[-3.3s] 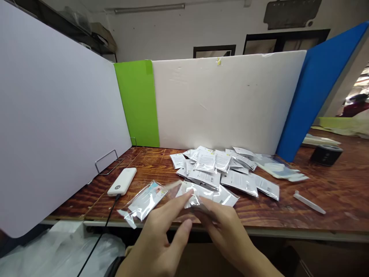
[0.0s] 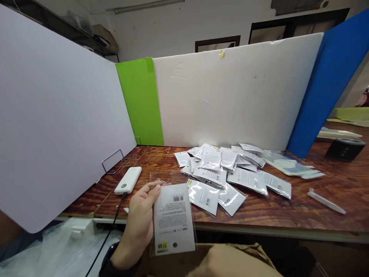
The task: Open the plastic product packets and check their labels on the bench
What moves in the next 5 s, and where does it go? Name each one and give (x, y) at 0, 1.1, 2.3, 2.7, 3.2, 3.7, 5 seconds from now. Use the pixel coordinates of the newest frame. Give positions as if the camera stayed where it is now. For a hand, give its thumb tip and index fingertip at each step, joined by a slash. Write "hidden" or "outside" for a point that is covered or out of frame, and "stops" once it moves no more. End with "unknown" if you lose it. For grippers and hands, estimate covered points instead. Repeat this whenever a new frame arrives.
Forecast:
clear packet with white barcode label: (174, 218) (198, 254) (203, 245) (201, 243) (193, 227) (218, 161) hidden
clear packet with teal card and barcode label: (151, 198) (151, 198) (151, 198) (151, 198) (151, 198) (149, 196) (192, 194)
left hand: (165, 183)/(162, 183) (177, 222)/(184, 221) (189, 223)/(191, 217) (189, 221)/(189, 217) (178, 203)/(171, 209) (154, 206)/(159, 198) (167, 200)/(154, 177)

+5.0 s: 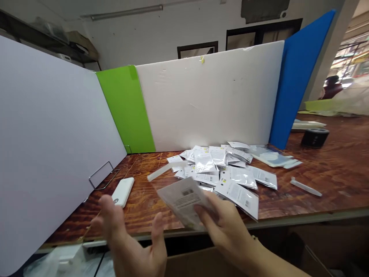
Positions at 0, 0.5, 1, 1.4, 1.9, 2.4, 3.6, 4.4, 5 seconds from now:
clear packet with teal card and barcode label: (186, 202) (193, 232) (189, 240) (198, 264) (202, 254) (200, 262) (194, 251) (198, 253) (197, 257)
left hand: (161, 212)/(145, 190) (181, 201)/(187, 197) (179, 205)/(184, 203) (194, 223)/(202, 214) (195, 235)/(208, 219) (195, 231)/(203, 215) (177, 210)/(181, 208) (178, 220)/(184, 213) (172, 229)/(180, 232)
right hand: (195, 206)/(184, 197) (197, 223)/(195, 192) (198, 227)/(189, 206) (206, 222)/(196, 213) (205, 222)/(195, 225) (209, 211)/(209, 222) (200, 213)/(188, 210) (205, 217)/(194, 213) (210, 225)/(202, 227)

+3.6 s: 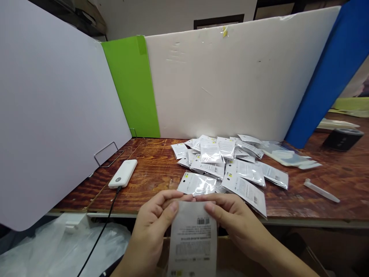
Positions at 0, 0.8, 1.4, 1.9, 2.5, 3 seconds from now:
clear packet with teal card and barcode label: (193, 240) (197, 242) (197, 247) (198, 246) (197, 242) (205, 238)
left hand: (179, 197)/(183, 196) (178, 207)/(185, 202) (172, 216)/(181, 220) (172, 218)/(184, 222) (182, 222)/(186, 214) (190, 216)/(196, 204)
right hand: (203, 204)/(191, 199) (209, 208)/(197, 203) (214, 217)/(205, 219) (215, 214)/(205, 216) (209, 220)/(204, 212) (195, 217)/(207, 203)

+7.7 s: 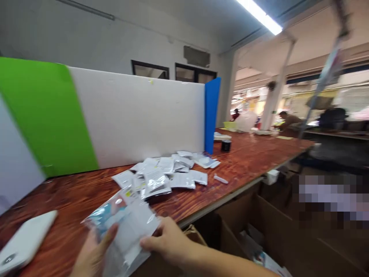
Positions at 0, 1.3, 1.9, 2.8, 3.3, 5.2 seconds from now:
stack of teal and white packets: (124, 229) (103, 247) (101, 244) (105, 242) (96, 246) (176, 201)
clear packet with yellow price tag: hidden hidden (132, 203) (126, 214) hidden hidden
clear packet with white card: hidden hidden hidden (153, 186) (130, 198) hidden
left hand: (125, 218)/(121, 208) (98, 228)/(91, 215) (93, 235)/(94, 218) (94, 231)/(96, 216) (84, 237)/(85, 220) unknown

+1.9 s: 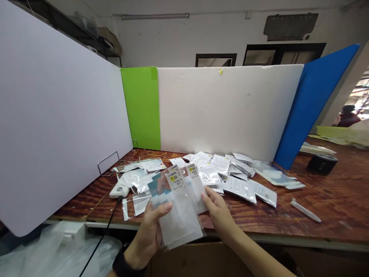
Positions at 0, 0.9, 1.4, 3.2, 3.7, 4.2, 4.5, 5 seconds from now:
stack of teal and white packets: (175, 208) (175, 207) (169, 206) (259, 211) outside hidden hidden hidden
clear packet with yellow price tag: (195, 187) (190, 193) hidden hidden hidden hidden hidden hidden
clear packet with white card: hidden (208, 178) (192, 181) hidden hidden hidden hidden hidden
bunch of white plastic packets: hidden hidden hidden (268, 187) (268, 187) (268, 187) (253, 187) (236, 182)
left hand: (171, 198)/(169, 185) (170, 195)/(168, 184) (164, 196)/(162, 183) unknown
right hand: (199, 190)/(192, 190) (202, 188)/(201, 185) (204, 184)/(199, 185) (273, 215)/(259, 175) unknown

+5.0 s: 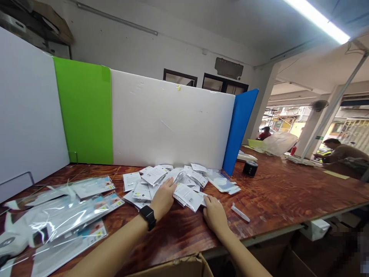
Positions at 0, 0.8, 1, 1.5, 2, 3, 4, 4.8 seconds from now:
bunch of white plastic packets: (190, 197) (174, 201) (165, 200) (179, 199) (149, 245) (156, 225) (140, 209) (126, 191)
translucent white product packet: (172, 178) (114, 183) (105, 190) (143, 200) (155, 218) hidden hidden hidden
left hand: (170, 194)/(182, 187) (135, 196)/(133, 188) (127, 201)/(126, 191) (140, 222)/(144, 213) (142, 220)/(141, 232) (155, 228)/(160, 205) (139, 195)/(140, 194) (118, 192)/(125, 182)
right hand: (202, 204)/(203, 199) (179, 190)/(173, 188) (170, 189)/(161, 187) (178, 192)/(190, 181) (166, 256)/(149, 240) (160, 220)/(178, 191) (147, 179)/(148, 175) (134, 201)/(135, 201)

